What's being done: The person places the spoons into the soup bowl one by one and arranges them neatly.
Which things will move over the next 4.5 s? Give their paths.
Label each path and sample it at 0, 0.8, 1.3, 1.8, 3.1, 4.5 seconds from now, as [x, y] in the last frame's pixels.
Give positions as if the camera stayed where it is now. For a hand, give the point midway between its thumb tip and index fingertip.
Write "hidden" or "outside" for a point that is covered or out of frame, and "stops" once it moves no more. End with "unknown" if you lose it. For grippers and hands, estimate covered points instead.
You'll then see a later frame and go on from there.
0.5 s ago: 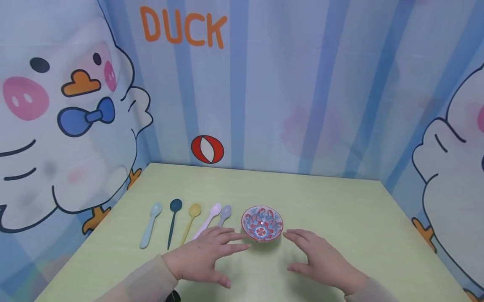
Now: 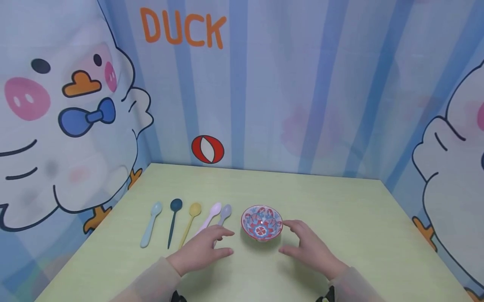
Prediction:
lavender plastic spoon: [221, 223] [221, 223] [221, 223] [220, 225] [222, 219] [222, 203]
left hand: [234, 234] [221, 224] [219, 224] [219, 228] [216, 220] [220, 189]
right hand: [277, 228] [273, 220] [274, 219] unknown

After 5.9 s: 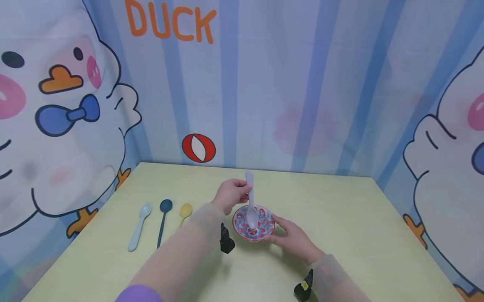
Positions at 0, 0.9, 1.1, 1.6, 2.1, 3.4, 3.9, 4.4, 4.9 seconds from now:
lavender plastic spoon: [251, 200] [251, 210] stops
left hand: [250, 183] [251, 193] [251, 194] [251, 198] [244, 195] [213, 201] [202, 209] [195, 223] [191, 232]

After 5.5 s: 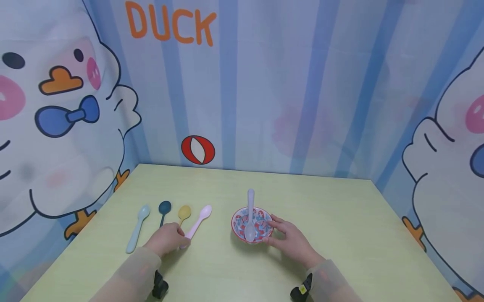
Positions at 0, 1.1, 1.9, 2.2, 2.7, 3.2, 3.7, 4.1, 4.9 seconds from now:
pink plastic spoon: [196, 226] [196, 226] [200, 224] [200, 221] [199, 217] [199, 212] [198, 216] [201, 213] [221, 200]
left hand: [189, 235] [188, 237] [189, 231] [188, 225] [189, 215] [190, 206] [187, 200] [191, 194] [212, 180]

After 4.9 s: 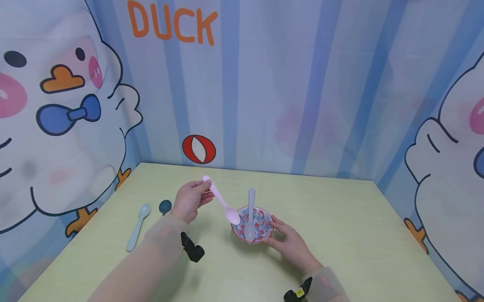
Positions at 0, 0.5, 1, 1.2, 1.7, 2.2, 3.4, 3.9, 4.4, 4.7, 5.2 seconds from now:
pink plastic spoon: [221, 200] [235, 200] [243, 205] [245, 206] [248, 212] stops
left hand: [212, 179] [229, 179] [239, 182] [242, 184] [245, 188] [245, 192] [240, 193] [231, 193] [214, 193] [203, 194] [187, 201]

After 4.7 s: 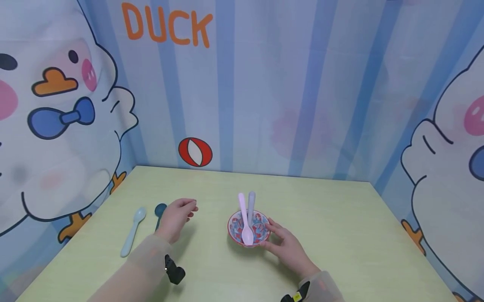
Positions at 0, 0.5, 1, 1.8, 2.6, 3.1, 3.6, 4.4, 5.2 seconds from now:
yellow long-handled spoon: [177, 223] [177, 223] [177, 223] [172, 237] [174, 236] [175, 236] [180, 233] [176, 220] [179, 214]
left hand: [199, 197] [182, 205] [175, 217] [175, 232] [175, 232] [177, 230] [179, 226] [176, 212] [173, 205]

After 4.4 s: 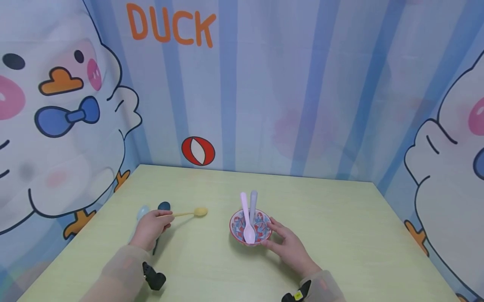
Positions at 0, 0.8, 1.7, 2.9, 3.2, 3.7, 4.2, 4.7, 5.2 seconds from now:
yellow long-handled spoon: [179, 215] [182, 211] [188, 206] [205, 198] [211, 200] [219, 202] [227, 207] [232, 211] [235, 214]
left hand: [178, 210] [175, 204] [177, 192] [195, 184] [199, 184] [208, 185] [216, 188] [222, 190] [225, 192]

